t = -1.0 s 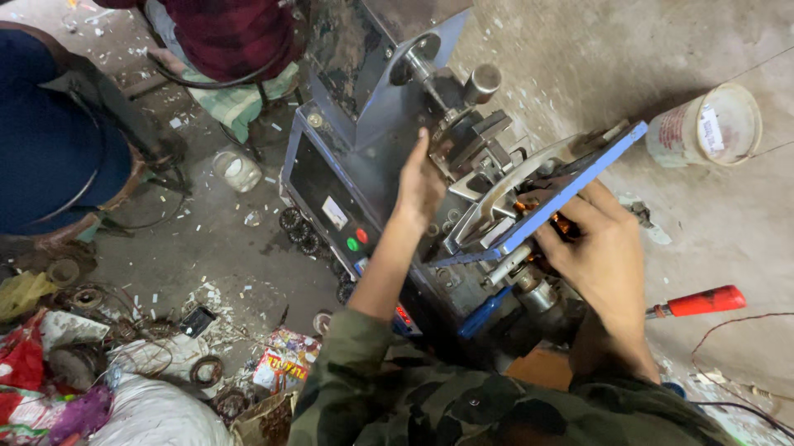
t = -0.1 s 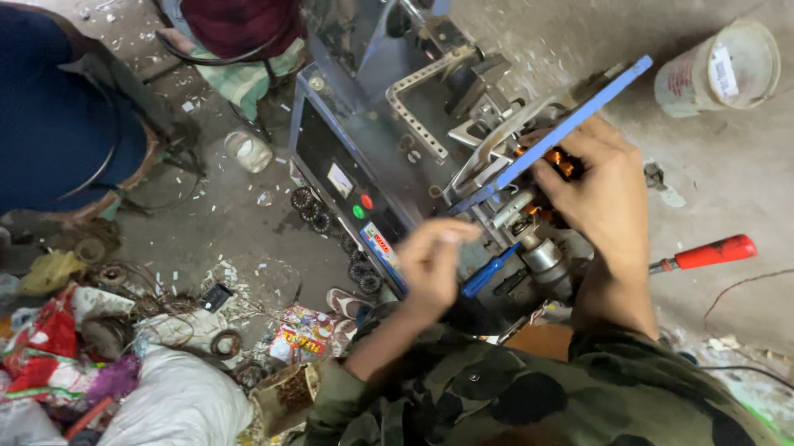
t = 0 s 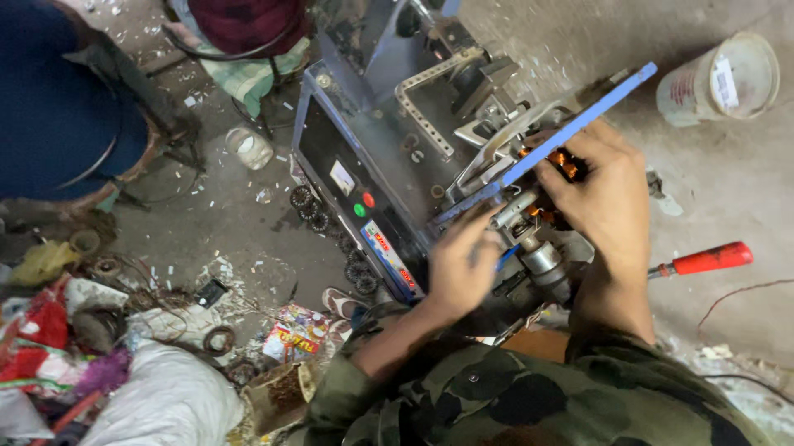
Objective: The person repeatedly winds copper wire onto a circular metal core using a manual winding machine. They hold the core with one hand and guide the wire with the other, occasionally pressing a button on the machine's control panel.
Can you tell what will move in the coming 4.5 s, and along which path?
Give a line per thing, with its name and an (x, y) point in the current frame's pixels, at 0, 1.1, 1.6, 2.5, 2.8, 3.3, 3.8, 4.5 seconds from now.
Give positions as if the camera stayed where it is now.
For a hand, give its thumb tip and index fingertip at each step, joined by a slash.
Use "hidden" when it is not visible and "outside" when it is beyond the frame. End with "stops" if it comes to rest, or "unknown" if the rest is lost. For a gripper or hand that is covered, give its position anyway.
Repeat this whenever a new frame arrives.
circular slotted metal core with copper windings: (561, 166) (568, 203) (555, 205) (589, 192) (592, 180) (593, 168) (593, 172) (594, 181)
left hand: (489, 242)/(486, 207) (547, 229)/(542, 188) (543, 229)/(536, 191) (561, 239)/(525, 177) (571, 224)/(535, 164) (580, 210)/(535, 157) (574, 215)/(535, 159) (500, 260)/(510, 230)
right hand: (541, 166)/(541, 135) (567, 201)/(592, 185) (552, 204)/(581, 171) (592, 167)/(601, 148) (593, 153)/(601, 134) (596, 142)/(603, 123) (592, 144)/(602, 124) (585, 143)/(595, 124)

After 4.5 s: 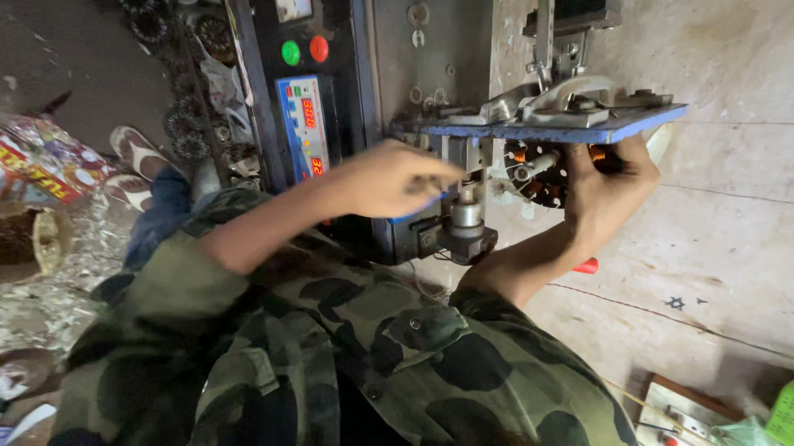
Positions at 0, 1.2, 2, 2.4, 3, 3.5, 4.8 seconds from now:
circular slotted metal core with copper windings: (553, 167) (565, 159) (530, 164) (529, 166) (527, 158) (533, 143) (537, 132)
left hand: (428, 193)/(451, 169) (399, 172)/(417, 178) (461, 130)/(476, 130) (459, 134)/(474, 136) (469, 151)/(479, 156) (487, 106)/(503, 104) (499, 106)/(520, 81)
right hand: (572, 130)/(590, 119) (557, 141)/(572, 115) (550, 140)/(569, 114) (552, 133)/(572, 110) (548, 129)/(572, 100) (546, 112)/(569, 86) (547, 109)/(573, 86)

